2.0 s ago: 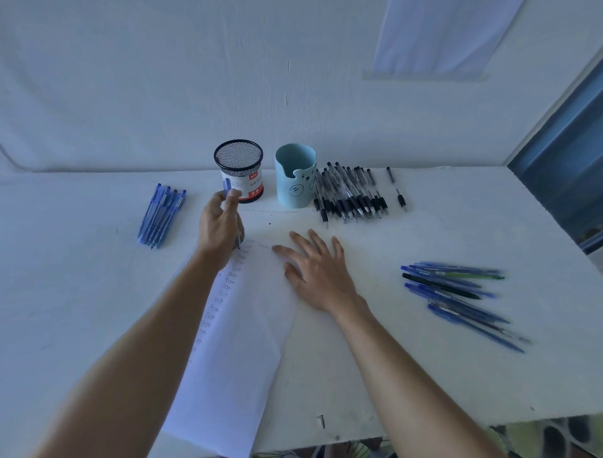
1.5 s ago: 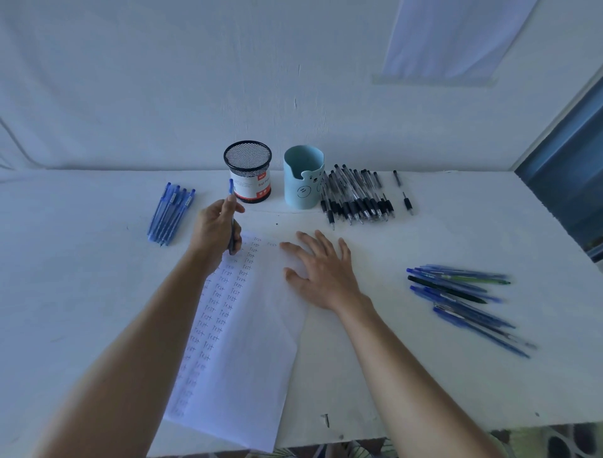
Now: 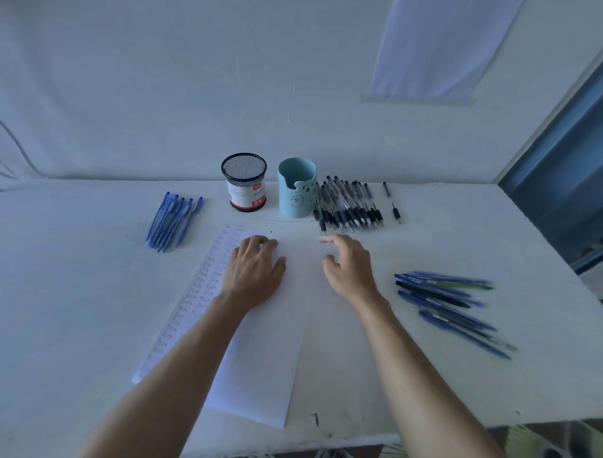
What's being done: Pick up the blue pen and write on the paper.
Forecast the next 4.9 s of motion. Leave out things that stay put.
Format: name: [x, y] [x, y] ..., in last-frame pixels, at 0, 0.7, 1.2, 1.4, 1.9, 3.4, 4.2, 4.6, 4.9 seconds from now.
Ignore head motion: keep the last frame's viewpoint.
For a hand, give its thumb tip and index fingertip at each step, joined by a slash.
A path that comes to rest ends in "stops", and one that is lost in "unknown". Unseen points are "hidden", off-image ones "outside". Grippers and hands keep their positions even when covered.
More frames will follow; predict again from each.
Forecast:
clear ballpoint pen: hidden [413, 268] [372, 249] [300, 287] [291, 298] [255, 235] [266, 232] [220, 221] [216, 235]
translucent blue pen cap: hidden [388, 258] [351, 230] [305, 251] [300, 272] [282, 249] [293, 253] [316, 247] [318, 251]
left hand: [280, 256]/[274, 240] [284, 258]/[274, 241] [283, 258]/[275, 241] [269, 257]/[273, 245] [241, 258]/[265, 243] [261, 225]/[265, 240] [266, 225]/[274, 231] [224, 211]/[229, 222] [236, 227]/[224, 233]
right hand: [330, 256]/[321, 241] [402, 269]/[390, 246] [353, 232]/[346, 216] [303, 255]/[303, 245] [311, 268]/[287, 265] [280, 250]/[281, 252] [284, 250]/[287, 257] [319, 253]/[317, 249] [318, 255]/[319, 246]

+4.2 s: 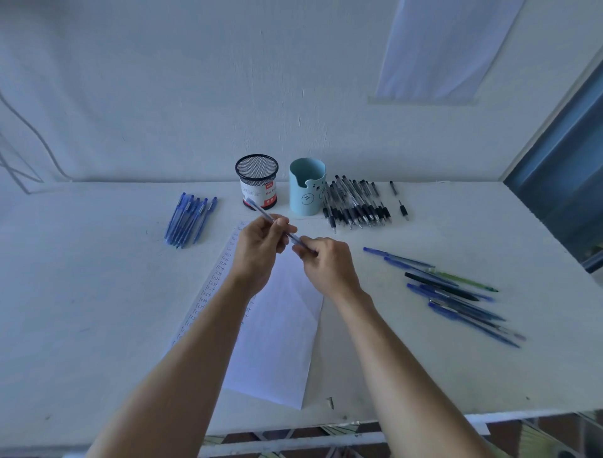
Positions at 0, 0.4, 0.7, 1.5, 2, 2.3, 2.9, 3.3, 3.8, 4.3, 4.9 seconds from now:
clear ballpoint pen: [280, 227] [236, 217] [232, 230] [262, 213] [271, 215] [271, 215] [273, 217] [276, 217] [271, 216] [259, 221] [262, 237]
translucent blue pen cap: [305, 246] [327, 241] [329, 246] hidden hidden hidden hidden hidden hidden hidden [327, 239]
left hand: [280, 220]/[287, 225] [240, 207]/[245, 218] [250, 223]/[240, 228] [274, 228]/[265, 227] [273, 229]/[271, 224] [274, 230]/[273, 225] [276, 229]/[276, 226] [282, 229]/[278, 226] [277, 228]/[274, 225] [275, 218]/[273, 219] [265, 238]/[268, 237]
right hand: [297, 244]/[300, 251] [330, 247]/[328, 243] [329, 250]/[330, 241] [308, 263]/[311, 240] [307, 263]/[312, 240] [307, 263]/[311, 240] [307, 263]/[311, 240] [307, 263]/[312, 241] [307, 263]/[311, 240] [316, 257]/[311, 241] [341, 244]/[333, 237]

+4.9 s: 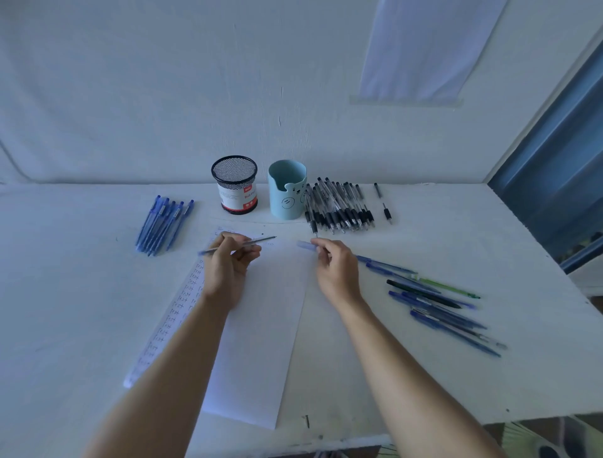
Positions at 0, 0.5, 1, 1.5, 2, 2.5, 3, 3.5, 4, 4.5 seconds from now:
clear ballpoint pen: [236, 246] [238, 247] [250, 240] [225, 231] [190, 229] [176, 235] stops
translucent blue pen cap: [307, 246] [290, 243] [277, 238] [252, 220] [192, 208] [185, 218] stops
blue retractable pen: [382, 264] [382, 264] [382, 264] [382, 264] [382, 264] [382, 264] [382, 264] [381, 265] [294, 275] [272, 298]
white paper sheet with handwriting: [231, 319] [231, 319] [231, 319] [231, 319] [243, 324] stops
left hand: [242, 245]/[244, 244] [242, 247]/[242, 245] [255, 235]/[255, 237] [222, 224]/[228, 227] [186, 230]/[194, 218] [182, 234]/[173, 230] [254, 254]/[251, 243] [262, 261]/[255, 245] [261, 261]/[255, 246] [282, 289]/[256, 282]
right hand: [322, 250]/[314, 243] [307, 244]/[295, 240] [294, 237]/[283, 231] [281, 265]/[284, 247] [282, 272]/[281, 249] [280, 273]/[281, 251] [282, 270]/[281, 250] [355, 256]/[351, 251] [294, 239]/[291, 232] [303, 263]/[291, 245]

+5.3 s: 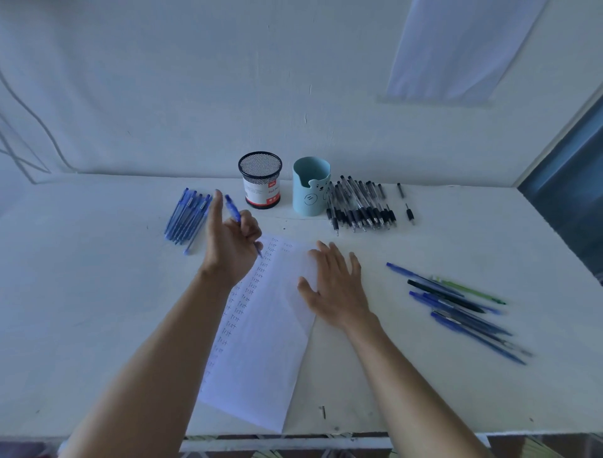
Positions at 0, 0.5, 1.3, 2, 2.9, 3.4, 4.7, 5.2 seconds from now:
blue retractable pen: [243, 225] [258, 208] [265, 223] [265, 225] [263, 224] [242, 219] [205, 226] [205, 226]
left hand: [224, 192]/[236, 232] [254, 191]/[282, 207] [271, 237]/[267, 233] [271, 238]/[269, 234] [275, 238]/[270, 234] [241, 196]/[254, 208] [270, 247]/[269, 240] [284, 257]/[280, 245]
right hand: [302, 277]/[310, 252] [291, 281]/[299, 248] [291, 280]/[298, 247] [291, 280]/[298, 247] [291, 281]/[299, 247] [292, 283]/[305, 253] [292, 282]/[303, 254] [378, 260]/[383, 246]

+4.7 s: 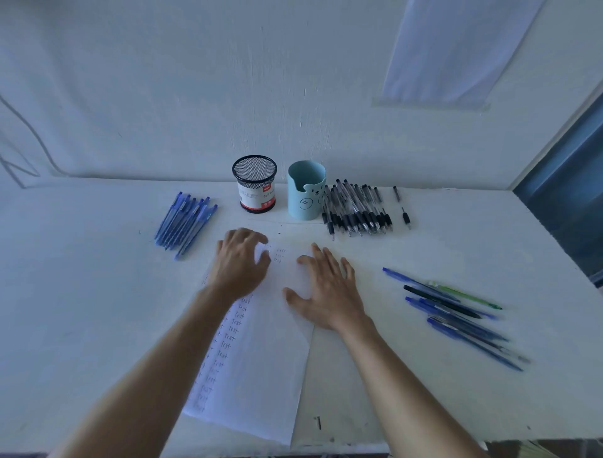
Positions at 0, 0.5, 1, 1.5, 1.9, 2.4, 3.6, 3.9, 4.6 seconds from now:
blue retractable pen: [421, 285] [421, 285] [393, 262] [295, 296] [287, 294] [260, 233] [244, 228] [253, 238] [255, 236]
left hand: [265, 253]/[263, 245] [279, 263]/[275, 249] [280, 261]/[276, 246] [268, 256]/[274, 251] [298, 286]/[280, 276] [250, 237]/[259, 237] [244, 211]/[264, 224] [276, 237]/[269, 241] [260, 252]/[256, 245]
right hand: [287, 288]/[298, 259] [374, 265]/[379, 251] [371, 245]/[367, 235] [286, 260]/[297, 268] [317, 272]/[316, 255] [310, 281]/[314, 249] stops

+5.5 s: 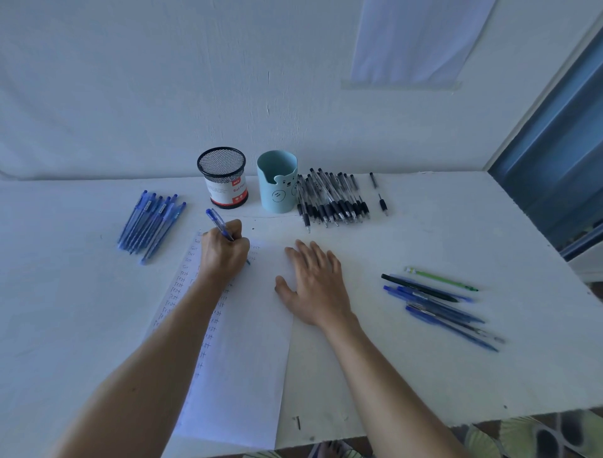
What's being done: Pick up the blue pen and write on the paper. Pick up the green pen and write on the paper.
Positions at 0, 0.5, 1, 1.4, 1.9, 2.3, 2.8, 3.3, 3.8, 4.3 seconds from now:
blue retractable pen: [228, 236] [230, 236] [222, 228] [203, 227] [177, 229] [167, 226] stops
dark green pen: [420, 289] [420, 289] [420, 289] [420, 289] [420, 289] [420, 289] [420, 289] [420, 289] [401, 280] [269, 300]
left hand: [235, 250]/[231, 246] [236, 250]/[233, 247] [219, 205]/[224, 210] [203, 211]/[212, 213] [179, 229]/[175, 224] [171, 223]/[171, 226] [259, 261]/[258, 245] [259, 260]/[258, 244] [259, 261]/[258, 246] [226, 258]/[242, 246]
right hand: [281, 277]/[290, 247] [280, 275]/[278, 245] [280, 276]/[278, 247] [283, 277]/[279, 247] [284, 276]/[279, 249] [283, 277]/[279, 248] [282, 276]/[287, 246] [378, 271]/[373, 262] [370, 255]/[361, 249] [270, 262]/[277, 257]

